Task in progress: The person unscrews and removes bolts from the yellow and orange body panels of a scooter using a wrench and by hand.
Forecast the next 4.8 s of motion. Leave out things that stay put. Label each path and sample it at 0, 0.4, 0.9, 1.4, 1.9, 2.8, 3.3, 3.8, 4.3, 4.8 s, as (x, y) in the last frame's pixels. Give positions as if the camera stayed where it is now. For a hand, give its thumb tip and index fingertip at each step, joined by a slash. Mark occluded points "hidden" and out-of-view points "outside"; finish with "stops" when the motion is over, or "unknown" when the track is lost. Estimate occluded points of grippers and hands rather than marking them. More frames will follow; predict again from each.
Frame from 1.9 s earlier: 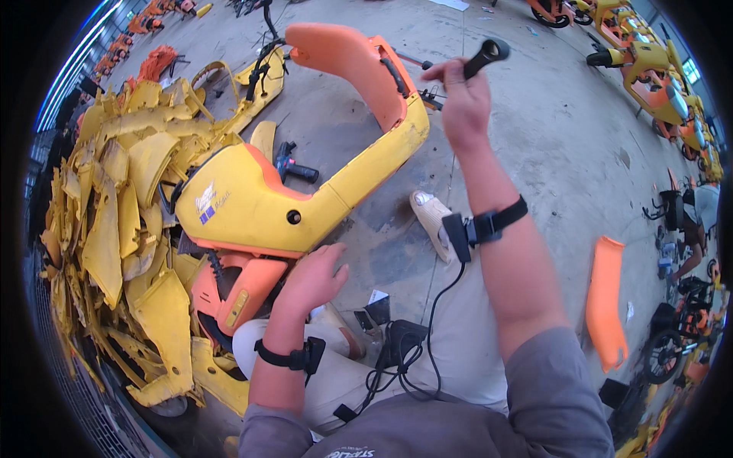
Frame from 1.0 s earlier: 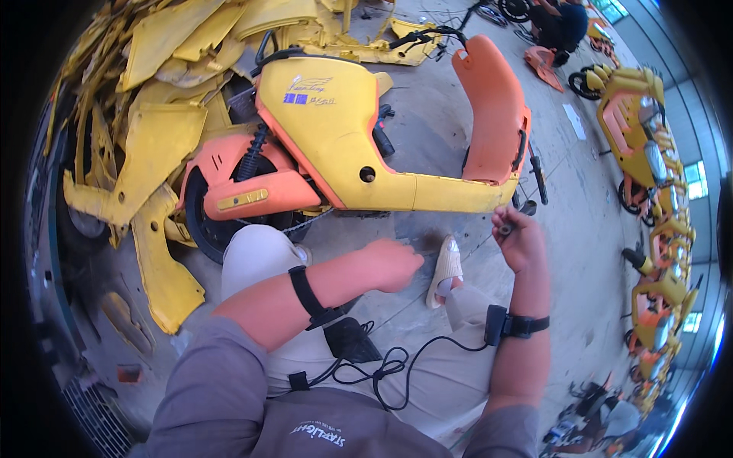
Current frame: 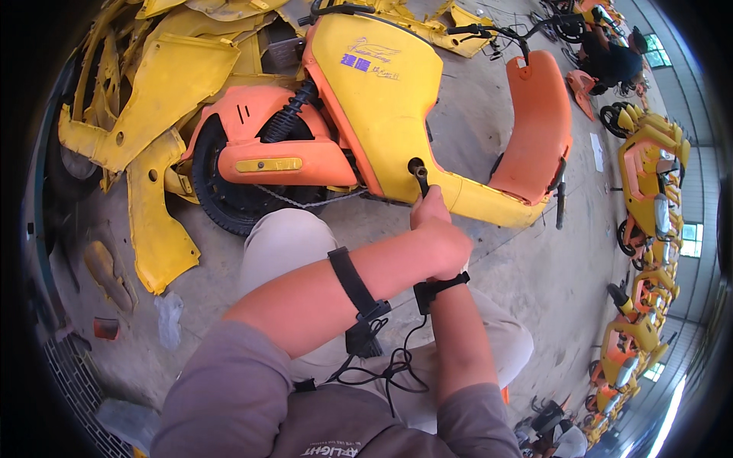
black metal wrench: (424, 183) (424, 179) (421, 178) (418, 178) (418, 177) (419, 184) (499, 205) (526, 239) (521, 244) (508, 254)
left hand: (448, 259)/(449, 250) (446, 257)/(446, 248) (445, 254)/(444, 246) (436, 243)/(435, 238) (442, 253)/(442, 246) (440, 256)/(443, 250) (468, 259)/(473, 252) (444, 250)/(450, 236) (446, 282)/(453, 261) (461, 286)/(458, 268)
right hand: (423, 199)/(429, 203) (427, 193)/(429, 192) (426, 191)/(425, 191) (422, 203)/(421, 204) (418, 195)/(418, 194) (421, 195)/(423, 198) (493, 214)/(493, 218) (518, 236)/(514, 234) (521, 251)/(503, 244) (511, 249)/(498, 254)

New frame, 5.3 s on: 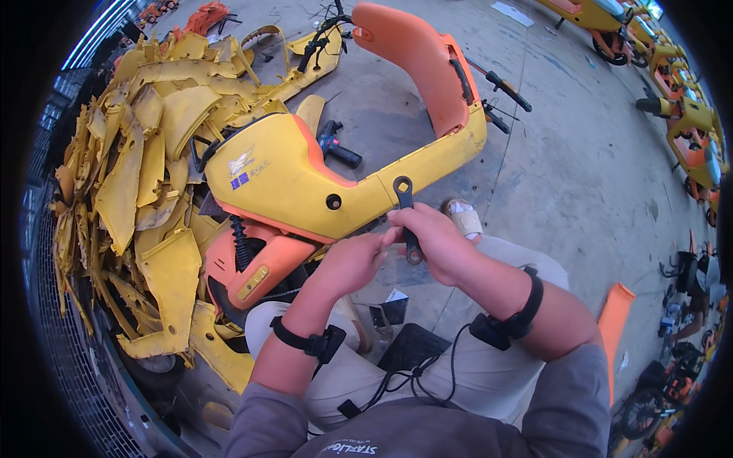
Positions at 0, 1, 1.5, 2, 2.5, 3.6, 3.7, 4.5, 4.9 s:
black metal wrench: (408, 218) (400, 234) (397, 236) (398, 234) (400, 230) (382, 256) (381, 257) (398, 244) (401, 241)
left hand: (386, 257)/(386, 242) (395, 253)/(394, 251) (395, 254)/(395, 253) (395, 254)/(394, 252) (384, 254)/(384, 243) (386, 264)/(391, 258) (386, 264)/(393, 259) (403, 269)/(404, 260) (404, 279)/(401, 276)
right hand: (395, 215)/(394, 222) (387, 236)/(386, 247) (384, 238)/(386, 250) (385, 236)/(385, 247) (388, 232)/(385, 239) (367, 263)/(364, 263) (367, 264)/(363, 265) (387, 250)/(384, 257) (390, 244)/(392, 255)

